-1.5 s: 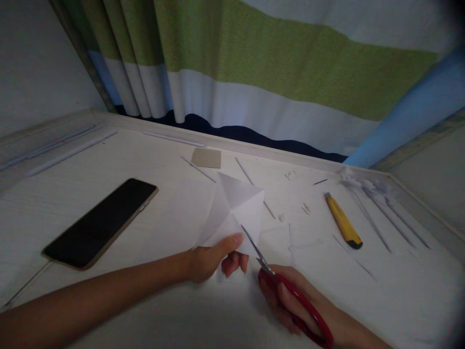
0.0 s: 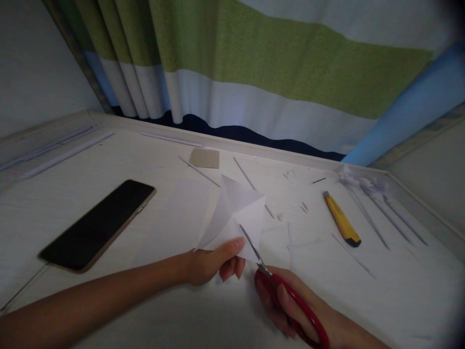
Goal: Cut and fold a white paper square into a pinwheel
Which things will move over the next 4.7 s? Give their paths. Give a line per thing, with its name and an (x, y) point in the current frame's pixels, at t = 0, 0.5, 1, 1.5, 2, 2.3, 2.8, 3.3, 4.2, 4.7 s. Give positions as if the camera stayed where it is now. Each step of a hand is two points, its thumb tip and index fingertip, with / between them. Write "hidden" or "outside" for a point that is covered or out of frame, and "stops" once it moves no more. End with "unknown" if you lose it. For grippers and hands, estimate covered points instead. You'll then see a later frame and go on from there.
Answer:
white paper square: (232, 216) (233, 216) (233, 217) (234, 218) (235, 219) (234, 219) (233, 220) (221, 197) (249, 248) (263, 232)
red-handled scissors: (275, 281) (275, 281) (274, 281) (274, 280) (276, 282) (276, 282) (276, 282) (274, 268) (296, 251) (303, 245)
left hand: (243, 238)/(233, 279) (244, 239)/(234, 281) (246, 240)/(234, 282) (247, 240)/(234, 281) (247, 243)/(234, 284) (249, 242)/(234, 283) (248, 244)/(235, 284) (232, 222)/(228, 256) (228, 263)/(206, 284) (255, 310)/(218, 312)
right hand: (274, 286)/(266, 308) (272, 286)/(265, 307) (269, 288)/(261, 306) (269, 287)/(266, 308) (271, 283)/(266, 306) (269, 285)/(265, 308) (267, 287)/(264, 315) (266, 272)/(270, 300) (281, 248)/(278, 265) (276, 247)/(285, 267)

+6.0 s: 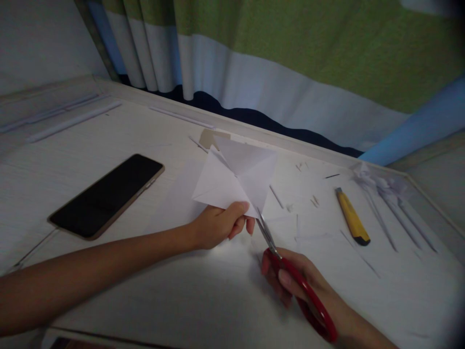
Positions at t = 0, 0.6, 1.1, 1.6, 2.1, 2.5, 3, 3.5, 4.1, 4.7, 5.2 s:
white paper square: (237, 177) (242, 184) stops
left hand: (246, 202)/(241, 236) (251, 211)/(235, 245) (253, 212)/(236, 248) (252, 211)/(236, 247) (252, 210)/(235, 247) (253, 211)/(237, 248) (252, 210)/(242, 248) (251, 209)/(245, 246) (251, 210)/(246, 246) (252, 211)/(244, 246) (252, 214)/(242, 248)
right hand: (278, 274)/(265, 279) (279, 270)/(265, 278) (280, 268)/(267, 279) (281, 269)/(269, 283) (281, 266)/(277, 288) (281, 266)/(278, 289) (279, 265)/(276, 291) (278, 263)/(276, 291) (277, 265)/(277, 293) (281, 271)/(274, 281) (279, 269)/(276, 287)

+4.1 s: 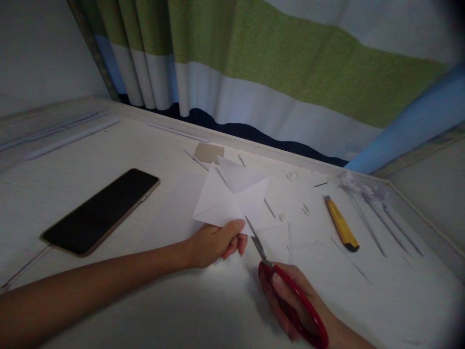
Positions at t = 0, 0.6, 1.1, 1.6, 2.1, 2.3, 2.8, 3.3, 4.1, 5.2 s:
white paper square: (233, 196) (234, 196) (235, 198) (235, 198) (238, 200) (237, 202) (238, 202) (238, 202) (238, 201) (245, 211)
left hand: (242, 220)/(237, 256) (243, 222)/(236, 256) (243, 225)/(234, 258) (243, 224)/(234, 258) (244, 228)/(235, 263) (245, 230)/(234, 264) (245, 231)/(235, 266) (246, 230)/(236, 267) (243, 221)/(234, 258) (248, 233)/(231, 269)
right hand: (267, 273)/(268, 303) (271, 279)/(266, 291) (269, 277)/(268, 296) (269, 277)/(270, 298) (272, 281)/(271, 296) (273, 283)/(270, 298) (270, 282)/(272, 301) (268, 281)/(270, 300) (277, 280)/(267, 297) (280, 284)/(264, 302)

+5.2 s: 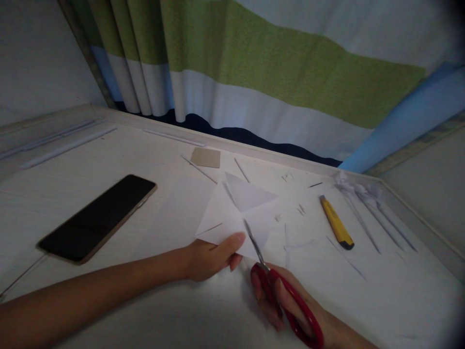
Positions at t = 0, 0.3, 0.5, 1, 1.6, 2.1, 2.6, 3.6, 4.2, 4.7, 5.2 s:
white paper square: (240, 213) (242, 214) (242, 214) (241, 213) (239, 212) (236, 205) (241, 238) (252, 227) (234, 193) (233, 191) (236, 195)
red-handled scissors: (272, 277) (272, 277) (272, 277) (272, 274) (270, 274) (272, 275) (297, 234) (300, 243) (289, 259) (274, 272) (275, 272)
left hand: (243, 235)/(227, 270) (245, 236)/(229, 272) (245, 234)/(229, 271) (243, 233)/(229, 270) (244, 234)/(229, 271) (240, 224)/(226, 259) (234, 252)/(211, 260) (262, 270)/(249, 287) (241, 213)/(237, 246) (238, 212)/(246, 239) (242, 217)/(250, 246)
right hand: (274, 283)/(260, 302) (274, 280)/(258, 302) (269, 278)/(257, 300) (267, 277)/(262, 304) (267, 278)/(261, 307) (266, 278)/(267, 308) (282, 238)/(280, 239) (269, 253)/(280, 249) (281, 267)/(266, 264) (265, 275)/(258, 287) (266, 273)/(260, 290)

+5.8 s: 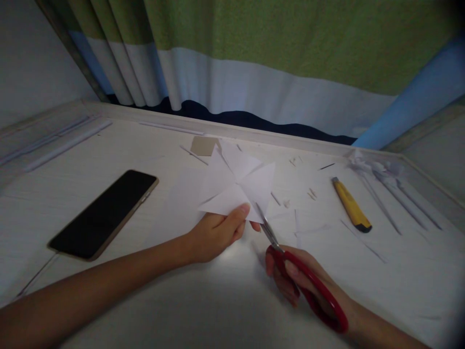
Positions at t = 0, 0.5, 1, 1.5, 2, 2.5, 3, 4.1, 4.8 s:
left hand: (247, 204)/(260, 230) (247, 203)/(258, 233) (247, 203)/(248, 238) (246, 204)/(231, 241) (246, 203)/(256, 235) (246, 203)/(232, 242) (247, 204)/(244, 242) (247, 204)/(252, 238) (245, 206)/(248, 241)
right hand: (283, 263)/(269, 277) (281, 260)/(267, 272) (279, 261)/(269, 275) (278, 258)/(269, 277) (281, 259)/(281, 284) (279, 261)/(281, 285) (281, 260)/(285, 283) (286, 262)/(293, 281) (294, 260)/(283, 283)

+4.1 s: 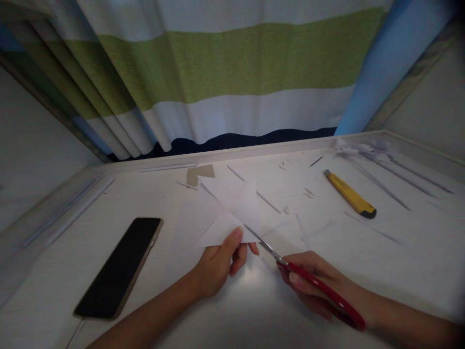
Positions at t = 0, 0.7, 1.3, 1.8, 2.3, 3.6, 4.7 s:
white paper square: (229, 211) (231, 212) (231, 212) (231, 213) (231, 213) (233, 221) (236, 221)
red-handled scissors: (293, 269) (294, 269) (291, 270) (293, 270) (292, 271) (294, 278) (292, 277)
left hand: (240, 227)/(254, 259) (240, 229)/(250, 262) (242, 230)/(247, 269) (242, 230)/(249, 268) (243, 230)/(252, 267) (246, 238)/(238, 289) (247, 242)/(252, 282)
right hand: (285, 276)/(301, 294) (291, 272)/(293, 298) (292, 276)/(294, 297) (287, 273)/(299, 300) (289, 278)/(297, 295) (290, 286)/(293, 306) (288, 286)/(291, 310)

